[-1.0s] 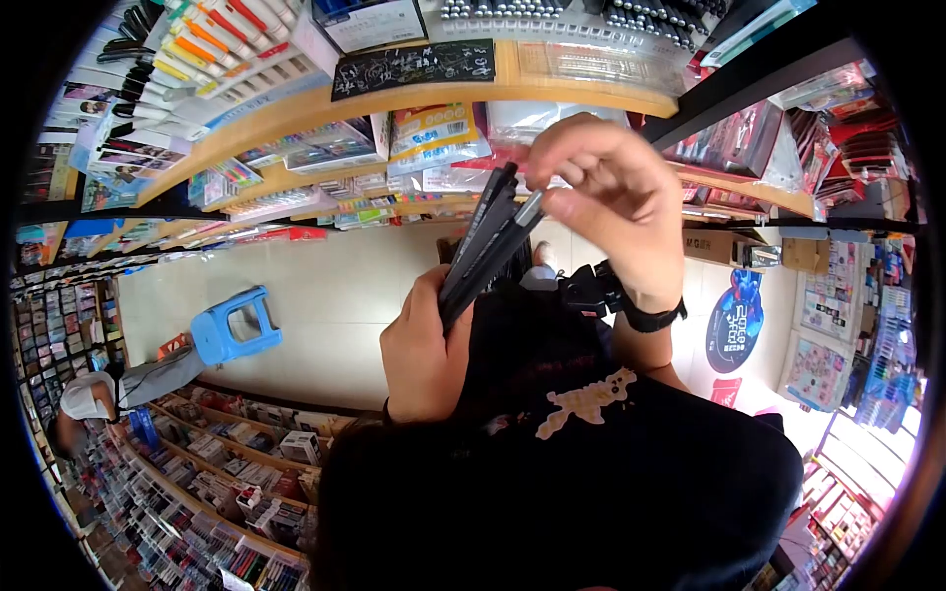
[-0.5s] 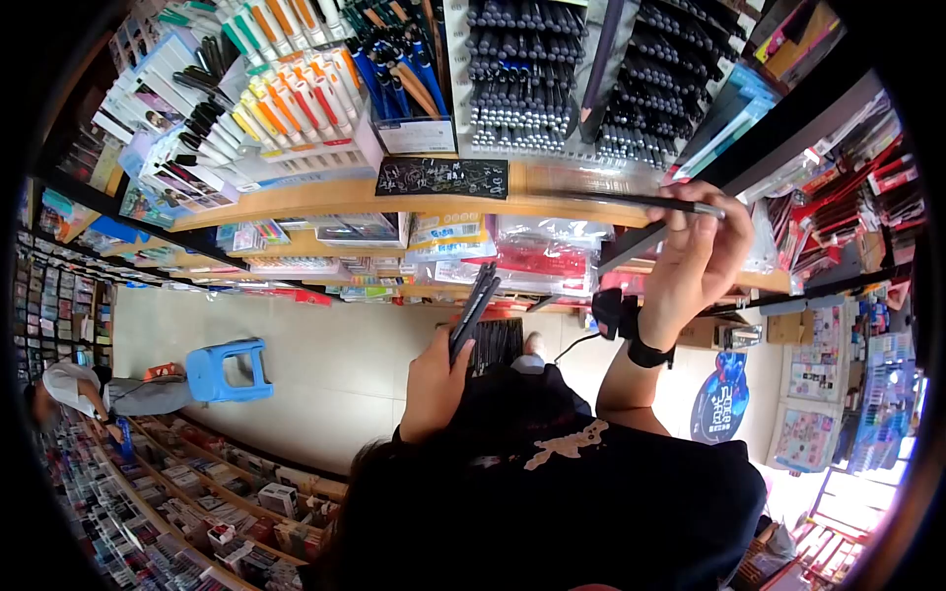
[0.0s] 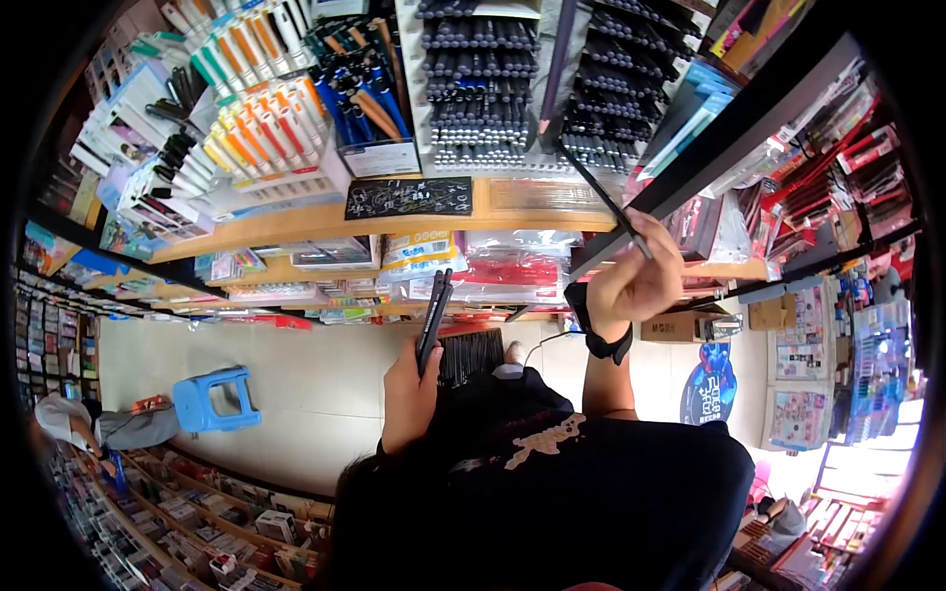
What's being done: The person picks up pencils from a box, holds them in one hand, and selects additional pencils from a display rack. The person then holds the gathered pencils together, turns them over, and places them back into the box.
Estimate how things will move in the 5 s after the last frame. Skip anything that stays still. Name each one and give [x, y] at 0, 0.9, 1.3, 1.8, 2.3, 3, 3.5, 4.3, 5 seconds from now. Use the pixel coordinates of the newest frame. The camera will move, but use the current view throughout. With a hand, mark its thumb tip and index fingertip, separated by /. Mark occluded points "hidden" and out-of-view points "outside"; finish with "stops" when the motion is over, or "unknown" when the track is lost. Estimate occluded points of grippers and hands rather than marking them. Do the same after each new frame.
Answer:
bunch of dark gray pencils: [432, 324] [446, 319] [450, 322] [454, 311] [459, 334] [446, 329] [410, 300] [403, 301] [379, 268]
dark gray pencil with silver end: [603, 197] [594, 179] [594, 179] hidden hidden hidden hidden hidden hidden
dark gray pencil: hidden hidden hidden hidden hidden [476, 324] [670, 54] hidden hidden
left hand: [438, 346]/[431, 347] [451, 344]/[443, 345] [454, 346]/[448, 344] [457, 339]/[453, 335] [471, 353]/[480, 354] [459, 347]/[472, 358] [427, 321]/[438, 325] [420, 318]/[433, 324] [403, 301]/[431, 303]
right hand: [637, 241]/[656, 237] [596, 208]/[606, 209] [591, 212]/[608, 214] [575, 196]/[585, 175] [493, 283]/[491, 250] [497, 279]/[489, 255] [735, 92]/[761, 78] unknown

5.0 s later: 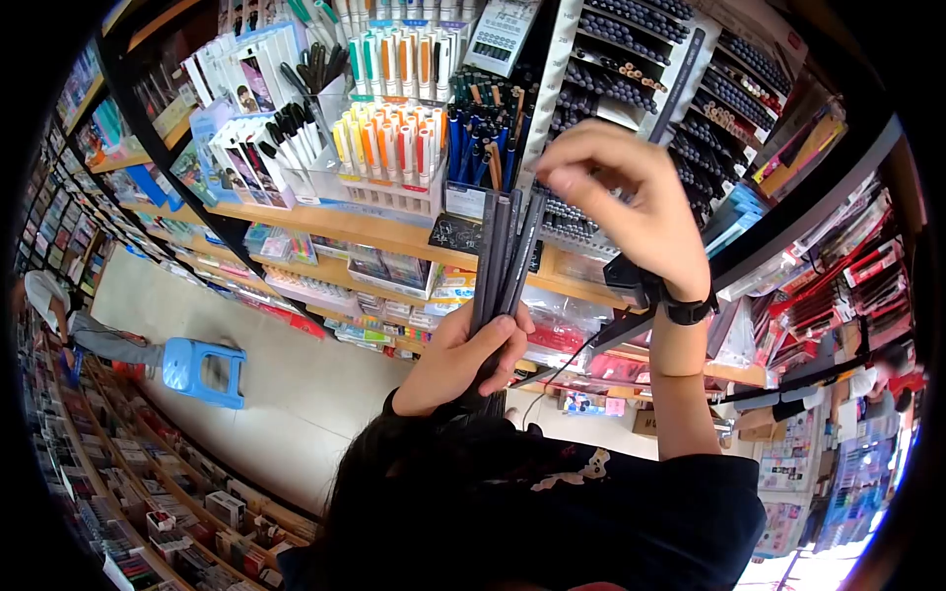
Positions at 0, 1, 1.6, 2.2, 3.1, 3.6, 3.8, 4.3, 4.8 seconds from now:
bunch of dark gray pencils: [494, 284] [475, 288] [473, 284] [452, 277] [499, 290] [514, 303] [507, 302] [493, 299] [480, 296]
dark gray pencil: [517, 276] [532, 282] [529, 281] [667, 164] hidden hidden hidden hidden hidden
dark gray pencil: hidden [511, 279] [507, 277] [480, 275] [523, 298] [549, 313] [549, 312] [555, 315] [562, 301]
left hand: [509, 314]/[525, 322] [506, 318]/[525, 309] [503, 313]/[521, 309] [478, 300]/[493, 297] [508, 306]/[519, 307] [538, 327]/[551, 334] [529, 323]/[547, 333] unknown
right hand: [561, 174]/[553, 166] [572, 197]/[555, 162] [562, 214]/[547, 195] [735, 184]/[742, 166] [623, 157]/[628, 150] [595, 231]/[579, 232] [597, 232]/[578, 233] [608, 232]/[582, 231] [637, 241]/[628, 223]

